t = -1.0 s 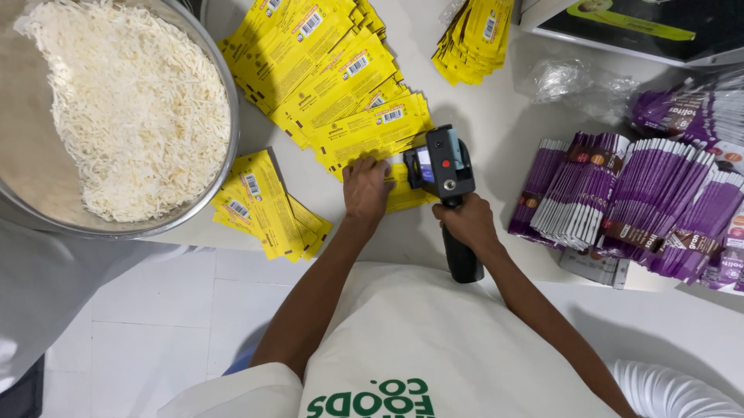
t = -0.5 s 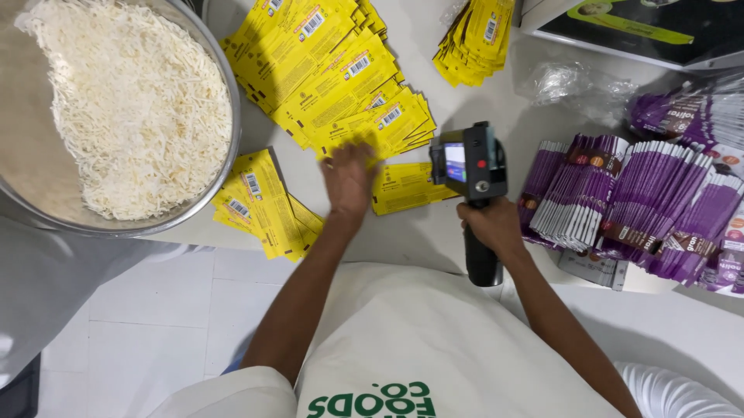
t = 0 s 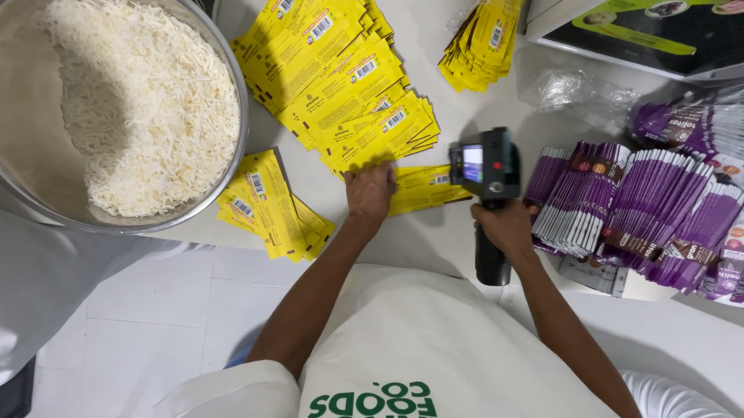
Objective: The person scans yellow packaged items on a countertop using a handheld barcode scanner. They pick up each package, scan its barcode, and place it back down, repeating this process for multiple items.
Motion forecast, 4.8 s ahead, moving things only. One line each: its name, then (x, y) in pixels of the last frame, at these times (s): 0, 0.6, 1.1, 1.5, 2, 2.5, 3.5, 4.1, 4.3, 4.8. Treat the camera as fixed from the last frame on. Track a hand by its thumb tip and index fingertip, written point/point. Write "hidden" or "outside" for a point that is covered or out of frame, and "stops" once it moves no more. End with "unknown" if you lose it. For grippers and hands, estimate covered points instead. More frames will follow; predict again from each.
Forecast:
black handheld barcode scanner: (491, 188) (454, 189) (473, 190) (481, 187) (452, 193) (514, 186) (450, 190) (505, 184) (473, 186) (499, 186)
yellow packet: (418, 186) (367, 131) hidden hidden hidden hidden hidden hidden hidden hidden
yellow packet: hidden (410, 188) (363, 126) (361, 122) (361, 122) (361, 122) hidden hidden hidden hidden
yellow packet: hidden hidden (416, 188) (418, 188) (369, 132) (369, 132) hidden hidden hidden hidden
yellow packet: hidden hidden hidden hidden (411, 189) (421, 187) (358, 121) stops
yellow packet: hidden hidden hidden hidden hidden hidden (411, 188) (409, 155) (376, 125) (376, 125)
left hand: (391, 187)/(389, 184) (394, 187)/(389, 178) (395, 180)/(388, 167) (394, 188)/(392, 185) (397, 190)/(390, 180) (394, 191)/(389, 179) (398, 184)/(393, 176) (375, 165)/(372, 163) (395, 180)/(389, 169) (390, 181)/(386, 177)
right hand: (468, 206)/(478, 216) (438, 217)/(450, 221) (454, 214)/(462, 221) (463, 208)/(471, 215) (440, 218)/(447, 222) (492, 210)/(500, 213) (433, 215)/(443, 221) (479, 204)/(487, 212) (451, 210)/(460, 219) (478, 204)/(484, 220)

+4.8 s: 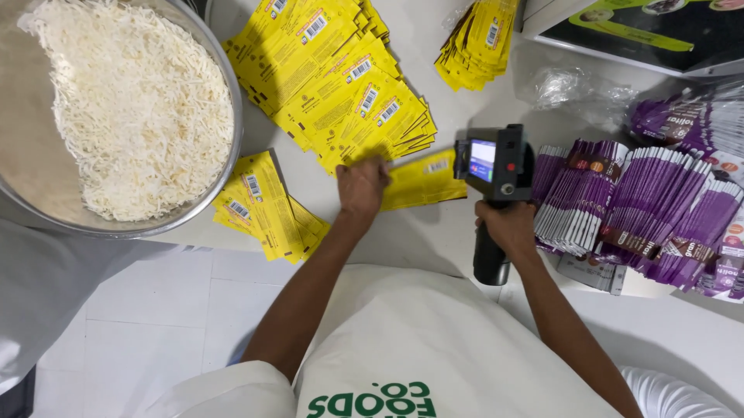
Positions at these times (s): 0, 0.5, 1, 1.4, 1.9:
black handheld barcode scanner: (496, 186) (455, 190) (469, 186) (486, 184) (469, 187)
yellow packet: (415, 178) (378, 137) (378, 137) (378, 137) hidden
yellow packet: hidden (410, 188) (415, 185) (418, 182) (365, 142)
left hand: (387, 181)/(383, 177) (392, 187)/(388, 176) (394, 173)/(393, 163) (395, 178)/(396, 171) (393, 176)/(389, 165)
right hand: (475, 204)/(481, 220) (440, 214)/(449, 222) (446, 209)/(454, 218) (465, 207)/(472, 215) (447, 211)/(457, 218)

